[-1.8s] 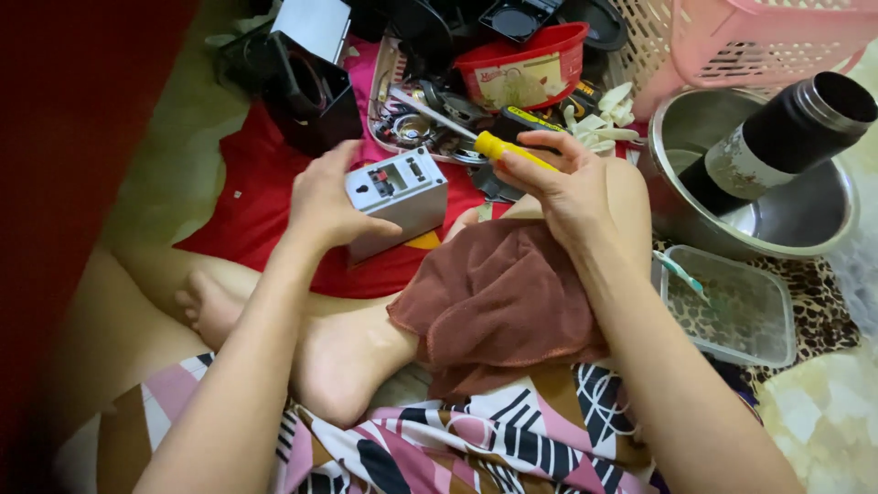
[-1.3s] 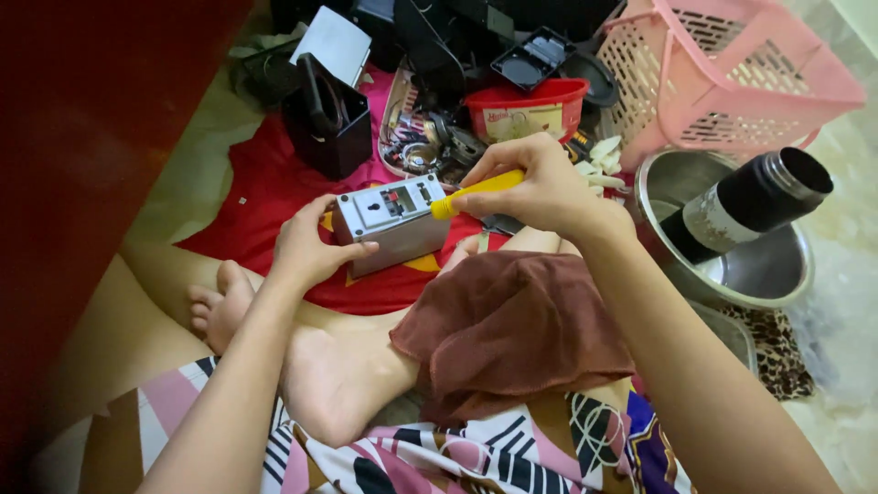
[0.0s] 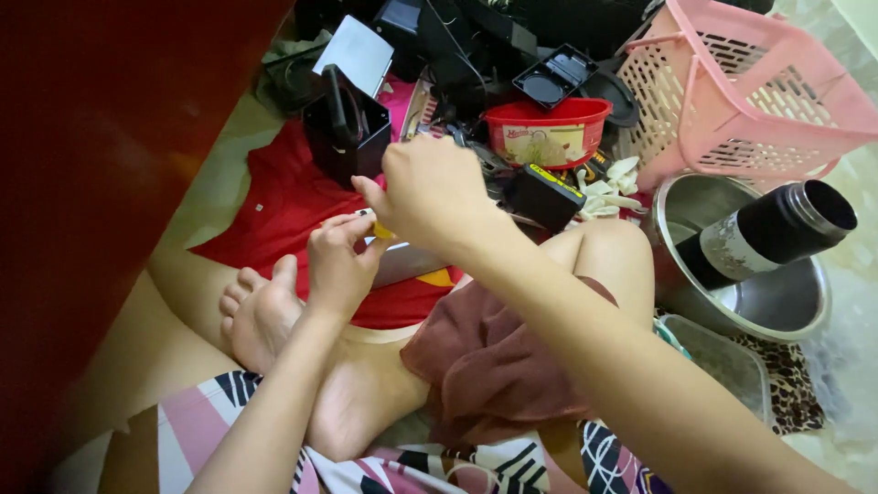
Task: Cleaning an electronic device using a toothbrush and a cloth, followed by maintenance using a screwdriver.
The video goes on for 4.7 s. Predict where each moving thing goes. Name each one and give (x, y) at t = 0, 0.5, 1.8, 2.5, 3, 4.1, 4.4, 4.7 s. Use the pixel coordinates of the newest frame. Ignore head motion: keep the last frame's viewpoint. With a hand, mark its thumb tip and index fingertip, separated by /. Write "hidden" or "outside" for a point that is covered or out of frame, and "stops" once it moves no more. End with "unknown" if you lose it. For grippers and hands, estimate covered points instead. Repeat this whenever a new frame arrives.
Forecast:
yellow and red screwdriver: (384, 226) (384, 230) (381, 231) (387, 231) (383, 206) (372, 216) stops
left hand: (393, 239)/(385, 225) (400, 248)/(392, 239) (395, 237)/(379, 234) (404, 243)/(393, 226) (387, 244)/(387, 229) (388, 241)/(354, 183) (396, 240)/(371, 201) (383, 230)/(374, 213)
right hand: (366, 187)/(402, 184) (367, 217)/(372, 200) (361, 224)/(396, 199) (394, 262)/(362, 222) (352, 198)/(403, 195) (361, 267)/(356, 233) (355, 235)/(367, 188) (350, 229)/(395, 218)

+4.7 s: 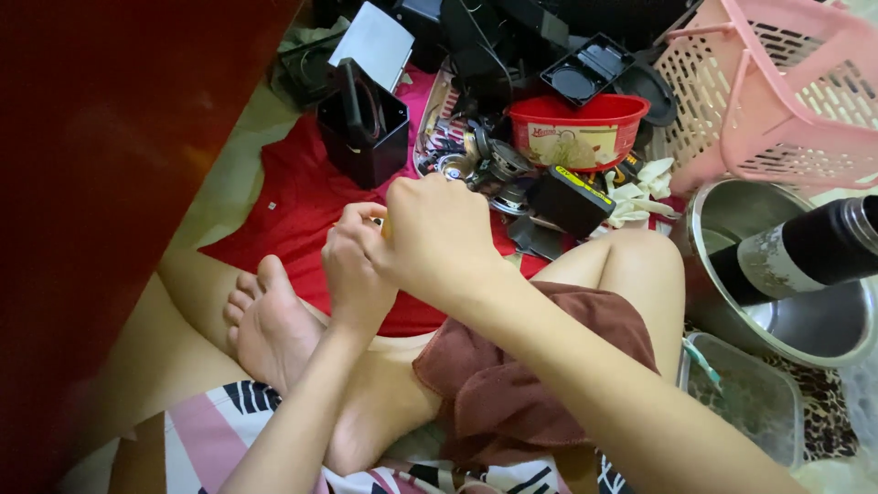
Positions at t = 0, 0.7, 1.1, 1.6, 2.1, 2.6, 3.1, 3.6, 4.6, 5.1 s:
small silver speaker box: (412, 279) (414, 281) (413, 268) (414, 272) (417, 268) (415, 270) (419, 271) (422, 270) (426, 267) (418, 271)
yellow and red screwdriver: (383, 224) (395, 233) (393, 244) (393, 230) (393, 235) (391, 235) (392, 234) (396, 235) (400, 223) (402, 219)
left hand: (393, 237)/(383, 219) (410, 251)/(404, 245) (407, 251)/(399, 238) (402, 244)/(398, 239) (401, 245)/(393, 226) (405, 244)/(400, 232) (404, 249)/(399, 230) (402, 244)/(402, 233) (412, 258)/(400, 231) (403, 242)/(384, 245)
right hand: (357, 241)/(405, 229) (386, 256)/(391, 218) (393, 241)/(395, 202) (374, 219)/(420, 195) (375, 231)/(408, 197) (376, 235)/(403, 208) (380, 260)/(396, 218) (381, 248)/(407, 205) (376, 246)/(396, 221) (372, 225)/(410, 205)

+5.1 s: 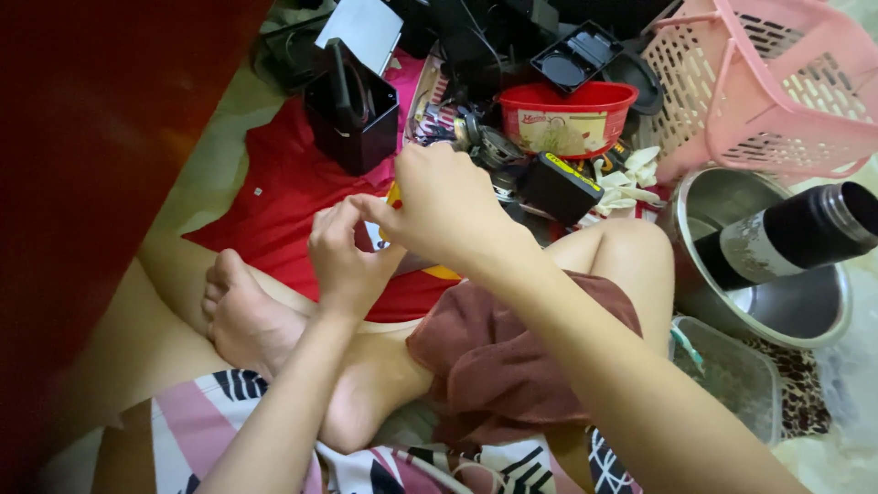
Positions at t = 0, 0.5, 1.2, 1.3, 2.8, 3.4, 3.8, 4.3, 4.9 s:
small silver speaker box: (410, 257) (413, 258) (411, 257) (409, 257) (423, 261) (416, 228) stops
yellow and red screwdriver: (394, 203) (384, 204) (388, 203) (388, 203) (387, 201) (431, 138) (386, 150) (367, 153) (363, 162)
left hand: (394, 228)/(375, 230) (381, 225)/(373, 231) (387, 225)/(387, 222) (389, 224)/(384, 223) (388, 225)/(386, 231) (417, 248)/(345, 192) (411, 250)/(355, 199) (393, 207)/(365, 171) (393, 189)/(373, 172)
right hand: (363, 208)/(402, 189) (355, 228)/(368, 199) (360, 212)/(381, 182) (358, 204)/(390, 175) (372, 231)/(375, 201) (401, 109)/(446, 126) (357, 147)/(384, 132) (350, 183)/(349, 152) (337, 168)/(354, 144)

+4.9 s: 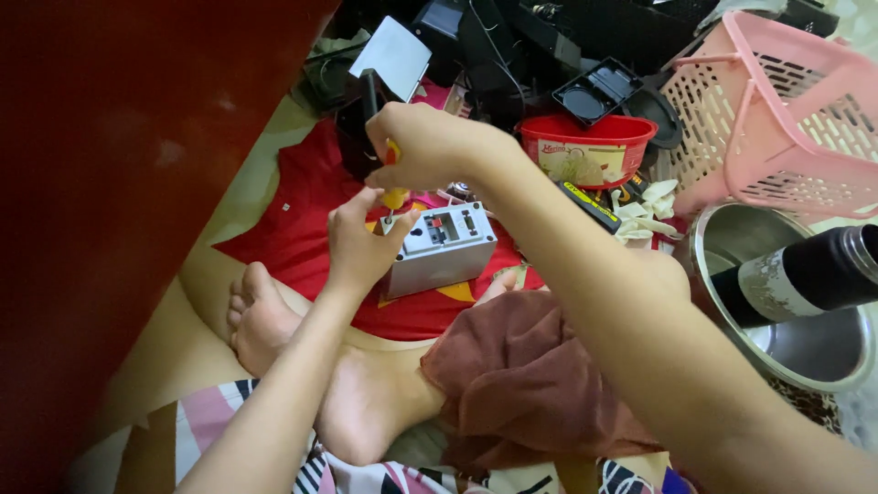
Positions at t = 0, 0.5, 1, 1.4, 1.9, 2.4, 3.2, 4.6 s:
yellow and red screwdriver: (392, 185) (387, 177) (379, 183) (389, 198) (390, 187) (392, 194) (390, 184) (595, 170)
left hand: (418, 211)/(400, 194) (403, 200)/(389, 196) (415, 193)/(395, 186) (398, 202)/(391, 205) (418, 202)/(423, 220) (402, 197)/(402, 193) (410, 188)/(393, 179) (469, 206)/(440, 219)
right hand: (369, 191)/(384, 168) (367, 167)/(402, 148) (385, 205)/(370, 171) (372, 161)/(408, 159) (397, 198)/(393, 172) (375, 166)/(407, 157) (367, 170)/(408, 155) (679, 133)/(648, 145)

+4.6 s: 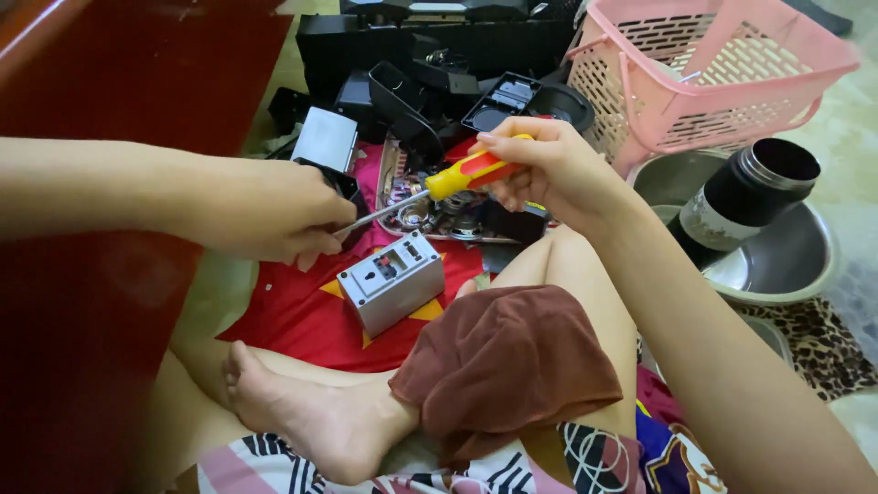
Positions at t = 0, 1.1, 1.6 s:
left hand: (342, 244)/(333, 259) (345, 252)/(314, 256) (327, 237)/(325, 254)

